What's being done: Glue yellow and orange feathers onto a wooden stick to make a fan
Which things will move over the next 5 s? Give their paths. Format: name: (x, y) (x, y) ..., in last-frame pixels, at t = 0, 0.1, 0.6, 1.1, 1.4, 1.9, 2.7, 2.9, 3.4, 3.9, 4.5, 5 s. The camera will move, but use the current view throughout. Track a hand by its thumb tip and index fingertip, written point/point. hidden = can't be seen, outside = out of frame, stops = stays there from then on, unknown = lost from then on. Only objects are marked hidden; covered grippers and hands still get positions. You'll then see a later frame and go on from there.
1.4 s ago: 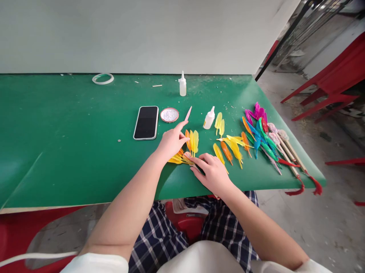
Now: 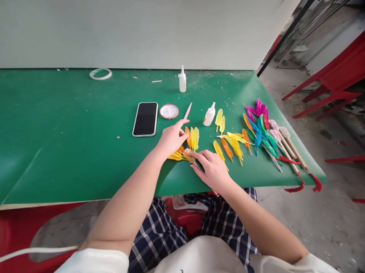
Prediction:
yellow and orange feather fan with wooden handle and red tassel: (188, 152) (188, 152) (188, 152) (187, 152) (188, 152) (187, 152) (188, 142) (184, 119) (170, 115) (175, 116) (176, 117) (177, 118)
left hand: (187, 135)/(190, 122) (187, 135)/(190, 122) (187, 135)/(191, 123) (188, 135)/(191, 123) (188, 135)/(191, 122) (184, 130)/(186, 120) (137, 115)/(129, 102) (157, 120)/(159, 114) (176, 120)/(179, 122) (179, 121)/(180, 118) (180, 122)/(181, 122) (181, 122)/(182, 124)
right hand: (193, 165)/(190, 153) (193, 165)/(190, 153) (193, 164)/(188, 152) (193, 165)/(189, 154) (193, 165)/(189, 155) (193, 165)/(188, 153) (191, 154)/(196, 161) (185, 135)/(189, 142) (183, 114)/(184, 117) (188, 113)/(187, 116) stops

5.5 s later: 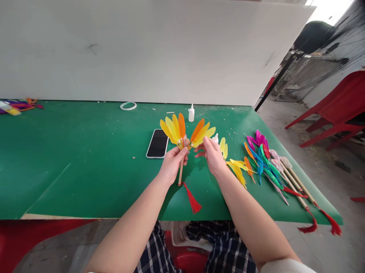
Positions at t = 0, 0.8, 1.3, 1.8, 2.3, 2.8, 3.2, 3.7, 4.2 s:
yellow and orange feather fan with wooden handle and red tassel: (186, 143) (176, 147) (180, 148) (187, 144) (187, 146) (189, 146) (188, 147) (187, 145) (186, 143)
left hand: (188, 148)/(188, 149) (175, 151)/(187, 158) (179, 151)/(184, 153) (190, 150)/(190, 148) (191, 150)/(192, 150) (184, 145)/(195, 149) (192, 150)/(194, 149) (188, 148)/(193, 148) (191, 150)/(192, 146)
right hand: (203, 138)/(197, 143) (215, 135)/(204, 134) (209, 137)/(200, 137) (193, 144)/(192, 145) (194, 144)/(194, 145) (196, 142)/(196, 144) (195, 143)/(195, 145) stops

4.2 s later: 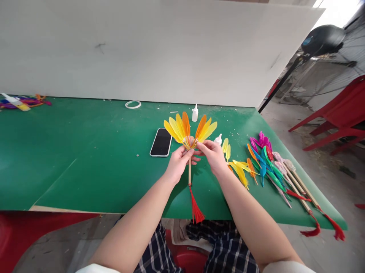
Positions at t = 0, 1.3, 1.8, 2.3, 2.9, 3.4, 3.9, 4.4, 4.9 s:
left hand: (196, 149)/(196, 145) (195, 149)/(197, 149) (197, 150)/(198, 153) (196, 149)/(197, 153) (194, 148)/(196, 151) (194, 148)/(196, 148) (194, 148)/(196, 149) stops

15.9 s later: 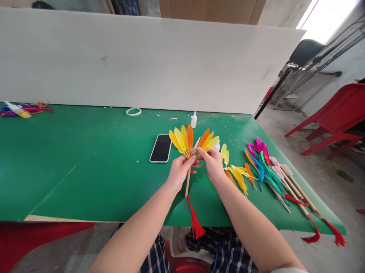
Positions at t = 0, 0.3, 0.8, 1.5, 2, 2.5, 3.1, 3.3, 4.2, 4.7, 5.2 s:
yellow and orange feather fan with wooden handle and red tassel: (193, 152) (194, 152) (194, 151) (188, 167) (186, 178) stops
left hand: (196, 156)/(197, 157) (199, 159)/(199, 154) (199, 158)/(200, 158) (162, 144)/(166, 148) (181, 172)/(180, 172) (182, 173)/(180, 174) (182, 173)/(180, 174) (182, 176)/(182, 176) (183, 175)/(182, 177) (183, 175)/(182, 177) (179, 170)/(179, 170)
right hand: (200, 148)/(199, 152) (202, 146)/(200, 148) (195, 151)/(192, 152) (189, 169)/(193, 173) (195, 186)/(190, 179) stops

